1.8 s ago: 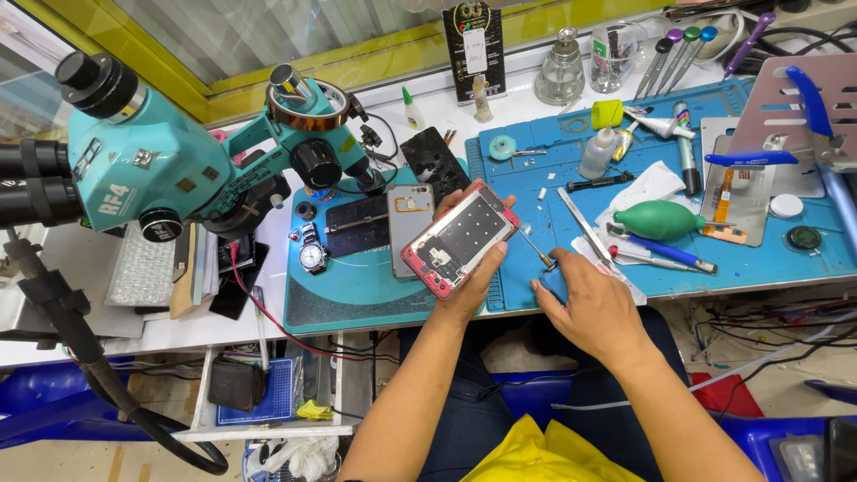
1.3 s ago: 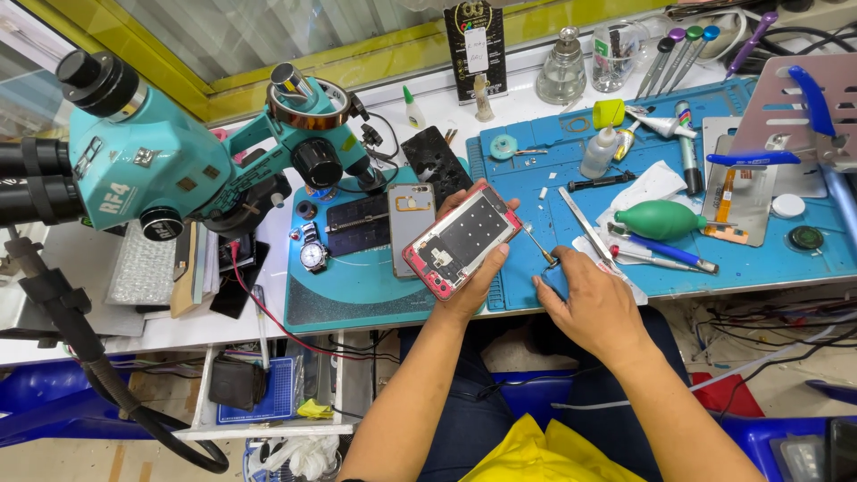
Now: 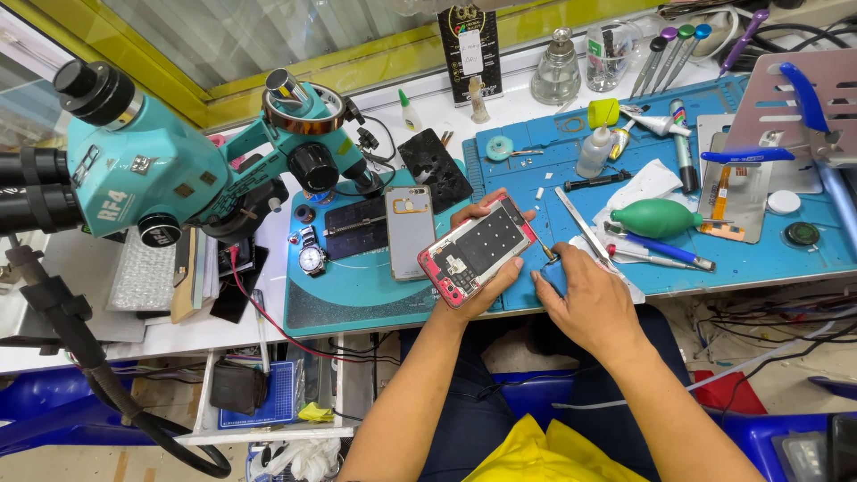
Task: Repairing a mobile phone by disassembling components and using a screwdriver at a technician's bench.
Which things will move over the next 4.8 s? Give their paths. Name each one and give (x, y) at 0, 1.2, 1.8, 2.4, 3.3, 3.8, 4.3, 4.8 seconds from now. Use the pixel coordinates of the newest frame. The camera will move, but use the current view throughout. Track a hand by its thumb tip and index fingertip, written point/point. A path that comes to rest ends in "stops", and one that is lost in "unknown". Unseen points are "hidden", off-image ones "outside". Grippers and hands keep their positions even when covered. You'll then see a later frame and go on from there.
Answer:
red phone frame: (478, 248) (478, 248) (470, 247) (467, 245) (474, 246) (456, 238) (459, 241) (466, 244)
left hand: (522, 258)/(492, 216) (520, 258)/(490, 216) (514, 252)/(484, 211) (512, 250)/(480, 203) (520, 258)/(489, 211) (502, 244)/(460, 198) (503, 249)/(463, 201) (508, 251)/(472, 206)

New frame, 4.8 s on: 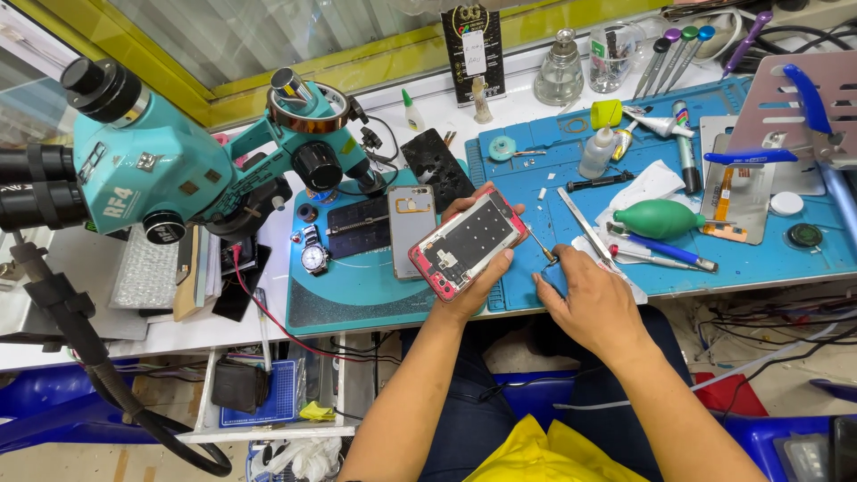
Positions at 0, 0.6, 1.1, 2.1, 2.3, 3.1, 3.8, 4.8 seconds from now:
red phone frame: (469, 244) (480, 247) (482, 248) (485, 249) (486, 249) (487, 249) (489, 250) (495, 250)
left hand: (511, 251)/(475, 206) (526, 261)/(497, 216) (526, 261)/(498, 216) (529, 264)/(501, 218) (532, 264)/(504, 219) (530, 265)/(504, 220) (534, 265)/(508, 221) (536, 270)/(520, 214)

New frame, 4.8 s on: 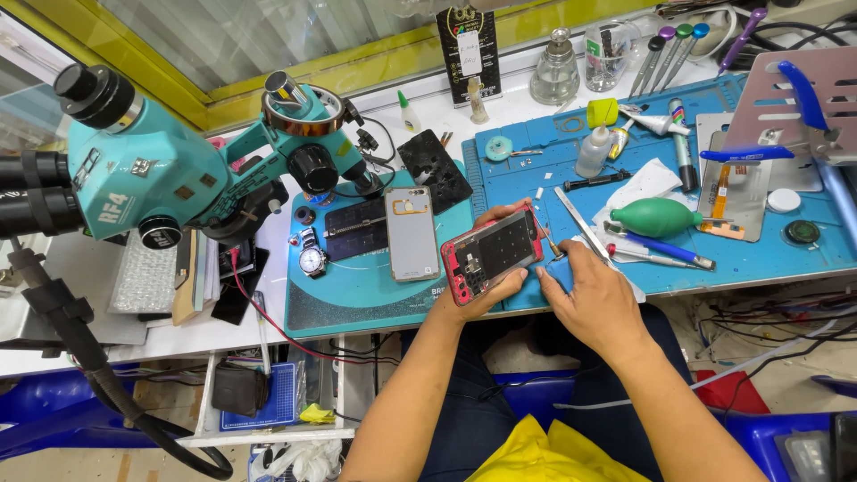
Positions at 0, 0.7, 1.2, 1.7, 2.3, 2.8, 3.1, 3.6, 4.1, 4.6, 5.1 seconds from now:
red phone frame: (491, 250) (486, 251) (425, 225) (454, 236) (452, 235) (440, 225) (445, 223) (439, 224) (456, 225) (467, 227) (464, 228)
blue rotary tool with thin metal shaft: (560, 258) (558, 259) (565, 261) (547, 271) (548, 269) (543, 274) (544, 274) (543, 275) (548, 274) (534, 252) (527, 261)
left hand: (532, 270)/(515, 214) (531, 266)/(512, 209) (412, 219)/(447, 182) (493, 245)/(472, 194) (484, 239)/(475, 198) (419, 221)/(467, 189) (401, 225)/(471, 187) (399, 237)/(466, 191) (405, 221)/(479, 185) (426, 224)/(499, 196) (420, 228)/(480, 192)
right hand: (537, 271)/(560, 250) (537, 272)/(560, 251) (546, 272)/(564, 243) (528, 286)/(543, 256) (529, 283)/(546, 255) (529, 292)/(540, 262) (530, 293)/(540, 263) (529, 294)/(539, 264) (532, 291)/(543, 260) (516, 268)/(529, 237) (506, 275)/(524, 243)

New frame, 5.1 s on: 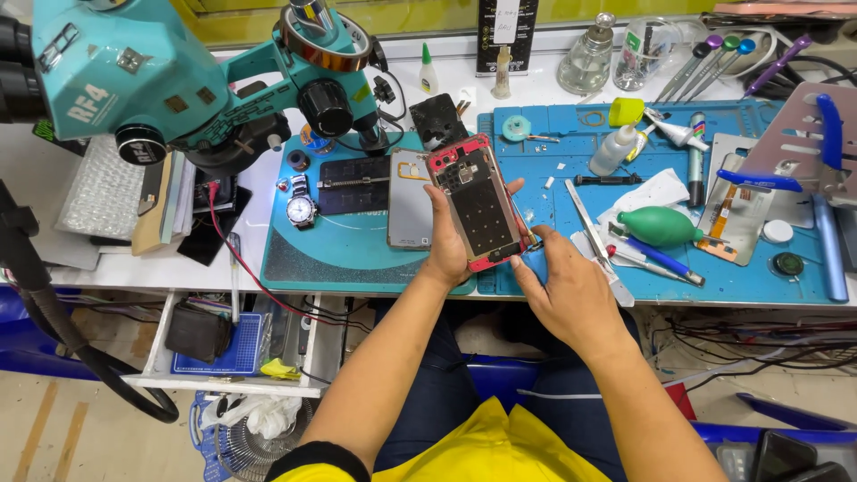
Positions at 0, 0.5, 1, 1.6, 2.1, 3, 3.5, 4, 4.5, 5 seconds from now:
red phone frame: (478, 204) (480, 204) (487, 210) (494, 216) (489, 212) (486, 223) (485, 227) stops
blue rotary tool with thin metal shaft: (536, 248) (539, 247) (548, 249) (555, 233) (575, 261) (560, 267) (560, 262) (567, 255) stops
left hand: (432, 195)/(501, 168) (435, 192)/(511, 174) (438, 186)/(528, 182) (445, 190)/(527, 184) (449, 175)/(533, 184) (465, 176)/(539, 202) (470, 179)/(541, 211) (471, 182)/(542, 218) (474, 185)/(540, 229) (475, 186)/(539, 232)
right hand: (514, 259)/(534, 229) (518, 255)/(538, 225) (527, 257)/(548, 228) (530, 241)/(552, 212) (557, 273)/(571, 242) (539, 279)/(551, 243) (541, 273)/(552, 239) (546, 265)/(560, 232) stops

